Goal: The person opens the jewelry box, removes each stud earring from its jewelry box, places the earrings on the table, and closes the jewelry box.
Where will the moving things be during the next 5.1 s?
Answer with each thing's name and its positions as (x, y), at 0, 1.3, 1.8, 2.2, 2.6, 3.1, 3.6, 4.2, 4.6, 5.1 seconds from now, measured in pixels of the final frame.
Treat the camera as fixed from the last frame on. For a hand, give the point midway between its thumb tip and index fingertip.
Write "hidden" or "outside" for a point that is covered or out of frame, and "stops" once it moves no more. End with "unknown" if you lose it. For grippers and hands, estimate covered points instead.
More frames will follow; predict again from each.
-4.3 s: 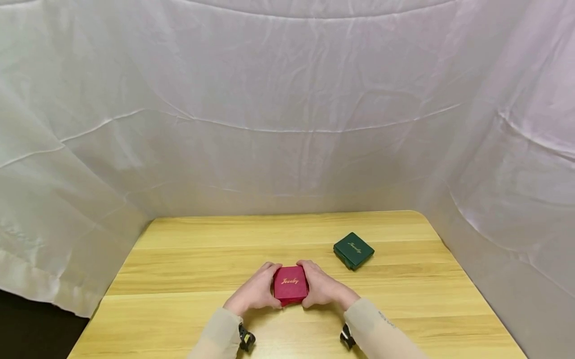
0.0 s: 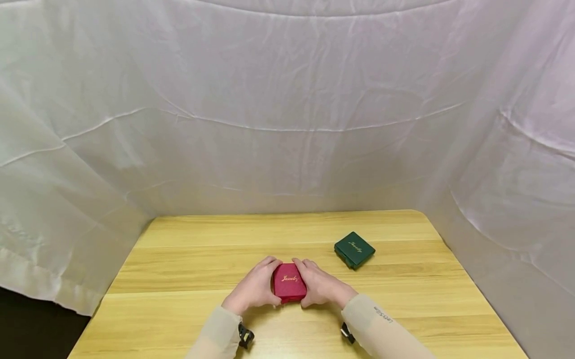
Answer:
red jewelry box lid with gold lettering: (289, 279) (282, 274) (266, 267) (255, 258) (248, 253) stops
red jewelry box base with black insert: (290, 298) (291, 295) (289, 285) stops
left hand: (285, 282) (276, 274) (261, 267) (249, 259) (243, 254) (243, 253) (241, 253) (238, 254) (241, 251) (262, 262)

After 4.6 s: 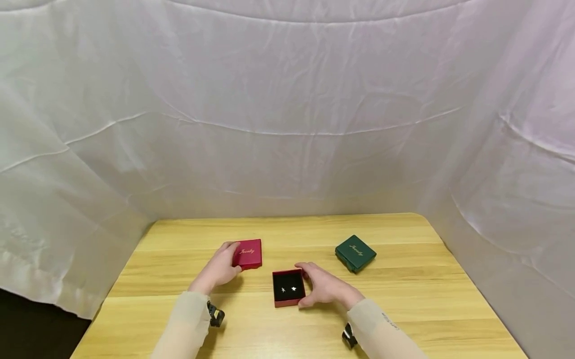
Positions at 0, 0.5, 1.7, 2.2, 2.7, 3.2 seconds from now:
left hand: (242, 254) (263, 265) (284, 284) (285, 288) stops

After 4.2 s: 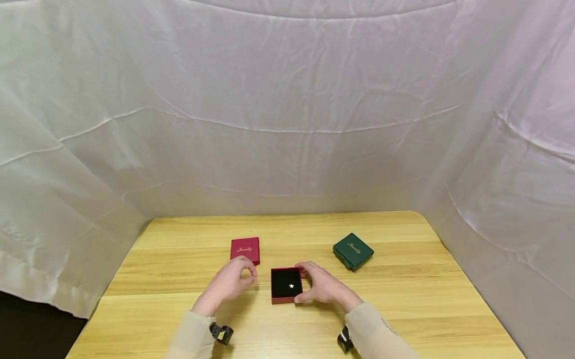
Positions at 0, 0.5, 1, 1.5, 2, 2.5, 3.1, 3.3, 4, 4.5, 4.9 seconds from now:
small silver stud earring: (256, 279) (220, 284) (207, 292) stops
left hand: (257, 278) (220, 283) (207, 291) (206, 293) (207, 292) (225, 273) (272, 273) (282, 277) (294, 284) (294, 288) (293, 289)

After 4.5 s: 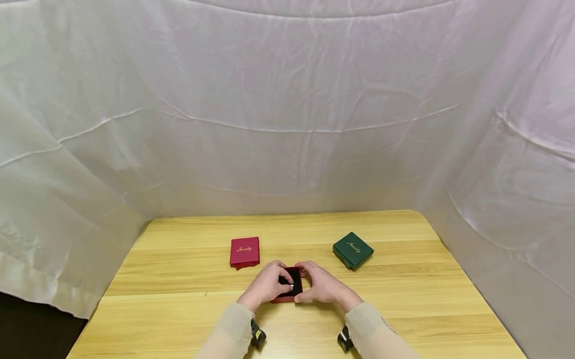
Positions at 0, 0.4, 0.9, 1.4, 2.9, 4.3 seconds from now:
small silver stud earring: (292, 285) (291, 286) (289, 287) (285, 284) (202, 287) hidden
left hand: (294, 287) (293, 288) (291, 289) (286, 285) (203, 287) (187, 293)

